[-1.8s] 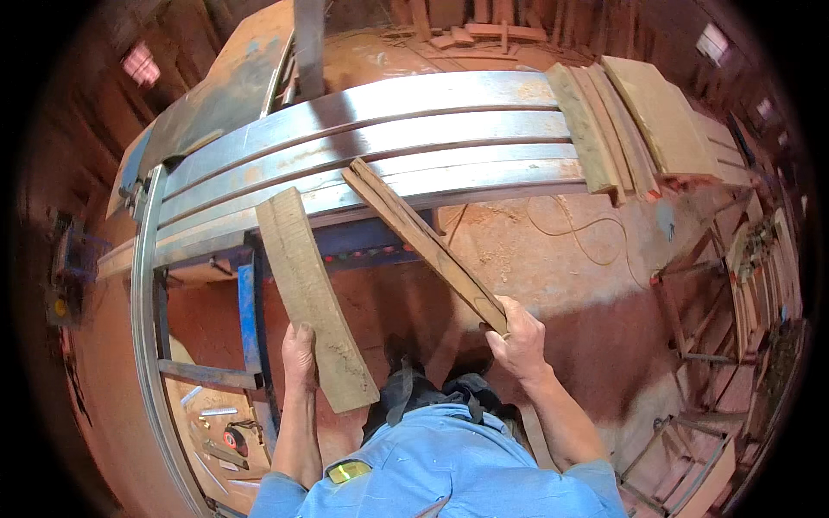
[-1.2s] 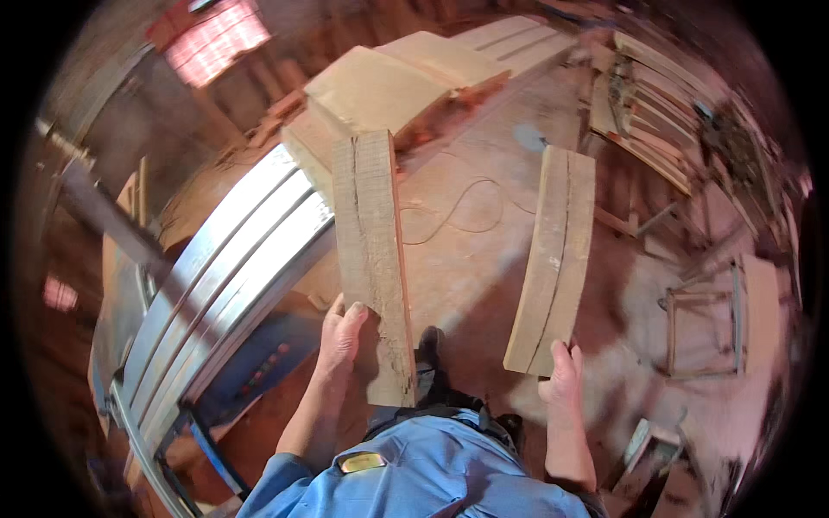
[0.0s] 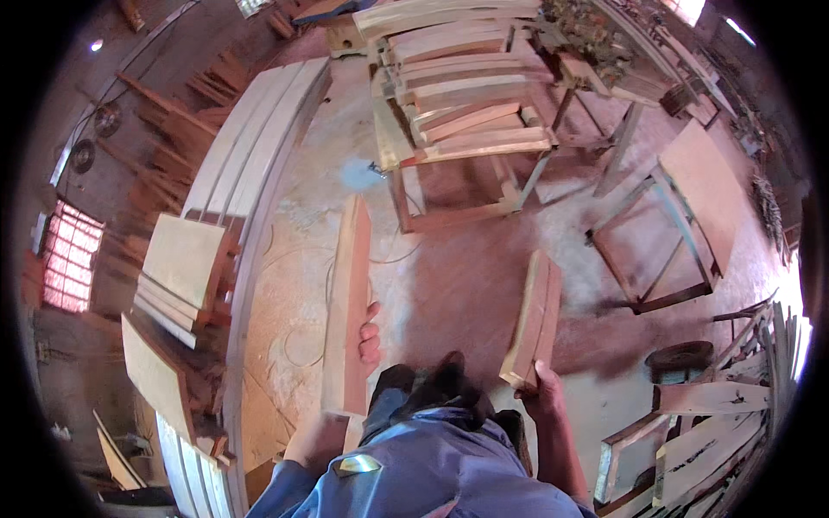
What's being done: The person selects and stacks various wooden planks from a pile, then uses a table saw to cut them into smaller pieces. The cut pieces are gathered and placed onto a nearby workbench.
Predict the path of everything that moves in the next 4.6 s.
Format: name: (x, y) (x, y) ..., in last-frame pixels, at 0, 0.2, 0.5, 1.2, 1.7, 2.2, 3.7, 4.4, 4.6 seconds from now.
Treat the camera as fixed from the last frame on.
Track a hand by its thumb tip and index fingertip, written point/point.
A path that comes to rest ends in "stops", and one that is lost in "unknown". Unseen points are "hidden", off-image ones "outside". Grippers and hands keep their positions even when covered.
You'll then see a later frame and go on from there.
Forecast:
short thick wooden plank: (346, 304) (346, 287) (329, 257) (300, 182) (323, 120) (460, 16) (456, 47) stops
pair of short wooden pieces: (535, 321) (537, 280) (527, 190) (468, 56) (468, 69) stops
left hand: (348, 316)/(376, 305) (340, 300)/(373, 290) (326, 267)/(351, 256) (293, 188)/(315, 184) (309, 126)/(314, 131) (421, 36)/(416, 15) (430, 85)/(422, 57) (440, 311)/(427, 317) (439, 350)/(429, 359)
right hand: (542, 361)/(523, 361) (544, 321)/(527, 325) (532, 230)/(516, 232) (439, 66)/(436, 75) (444, 86)/(448, 105) (457, 84)/(458, 106) (504, 106)/(498, 113) (454, 169)/(457, 177) (435, 190)/(441, 197)

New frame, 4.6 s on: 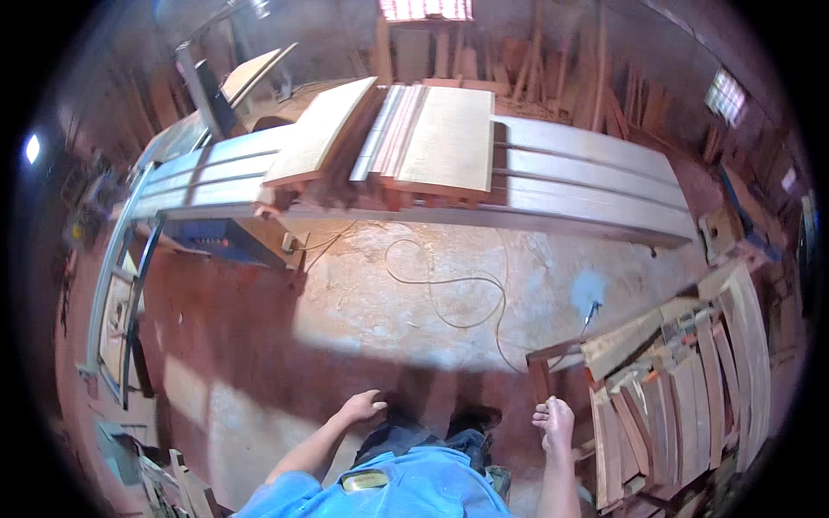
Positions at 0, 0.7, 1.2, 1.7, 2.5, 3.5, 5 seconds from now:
left hand: (384, 407)/(377, 395) (307, 447)/(309, 450) (256, 419)/(261, 425) (224, 435)/(230, 441) (223, 509)/(229, 509) outside (120, 462)/(115, 456)
right hand: (550, 398)/(542, 405) (321, 346)/(327, 352) (263, 310)/(269, 314) (231, 329)/(240, 330) (200, 384)/(206, 383) (197, 396)/(204, 396) (109, 430)/(120, 436)

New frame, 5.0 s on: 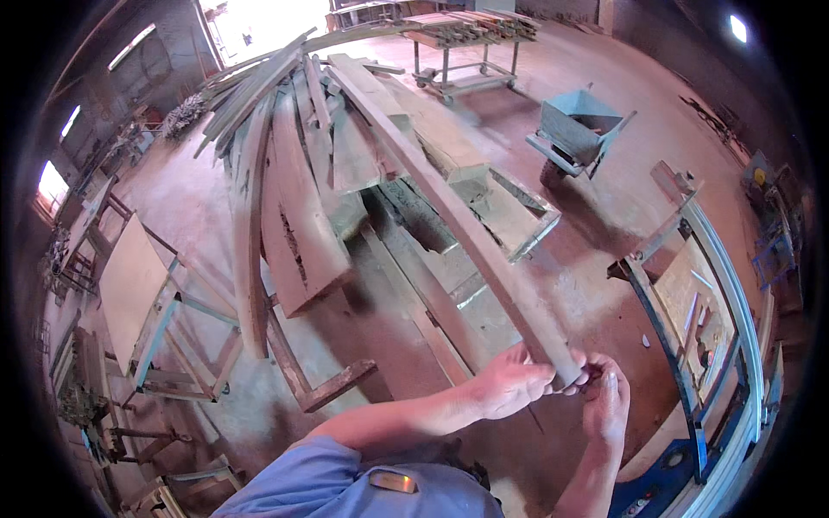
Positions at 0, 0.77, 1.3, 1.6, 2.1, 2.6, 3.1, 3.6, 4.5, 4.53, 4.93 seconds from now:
long narrow wooden strip: (447, 207) (437, 212) (441, 266) (447, 295) (521, 333) (583, 337) (625, 347) (670, 403) (686, 409) (685, 409) (673, 417)
left hand: (544, 369)/(567, 345) (513, 419)/(516, 420) (440, 287)/(448, 290) (464, 312)/(466, 310) (539, 387)/(549, 372) (592, 402)/(598, 399) (629, 364)/(631, 369) (672, 382)/(671, 386) (686, 421)/(682, 425) (684, 422)/(681, 426) (689, 411)/(683, 407)
right hand: (608, 371)/(586, 363) (551, 432)/(551, 424) (554, 498)/(562, 484) (543, 516)/(554, 505) outside (548, 510)/(579, 496) (576, 489)/(590, 486) (640, 511)/(650, 506) (667, 503)/(682, 493) (668, 499)/(683, 490) (664, 492)/(680, 484)

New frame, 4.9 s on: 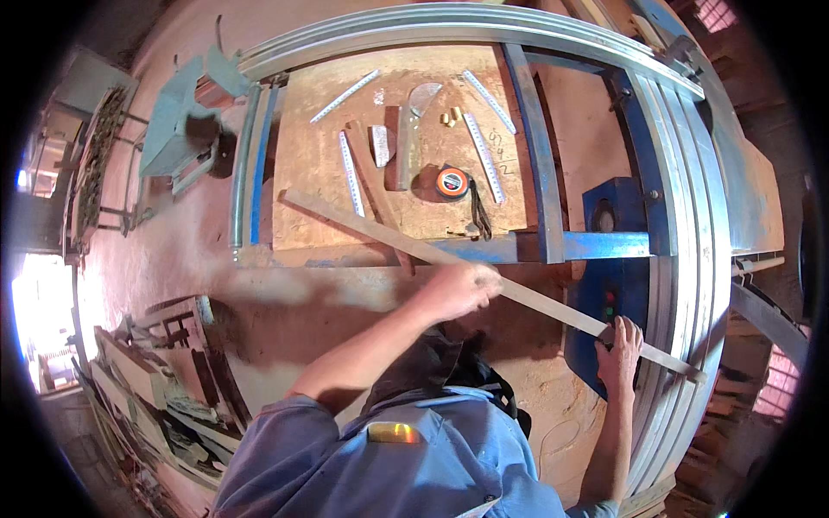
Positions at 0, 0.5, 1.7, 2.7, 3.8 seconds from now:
long narrow wooden strip: (499, 285) (500, 285) (500, 285) (468, 273) (467, 272)
short steel ruler: (483, 158) (483, 158) (493, 131) (383, 234) (384, 235)
left hand: (497, 290)/(493, 275) (458, 195)/(457, 171) (491, 123)/(487, 130) (377, 255)/(384, 255) (376, 258)/(383, 252)
right hand: (603, 344)/(620, 317) (571, 360)/(588, 336) (570, 389)/(575, 382) (547, 328)/(564, 300) (550, 328)/(565, 301)

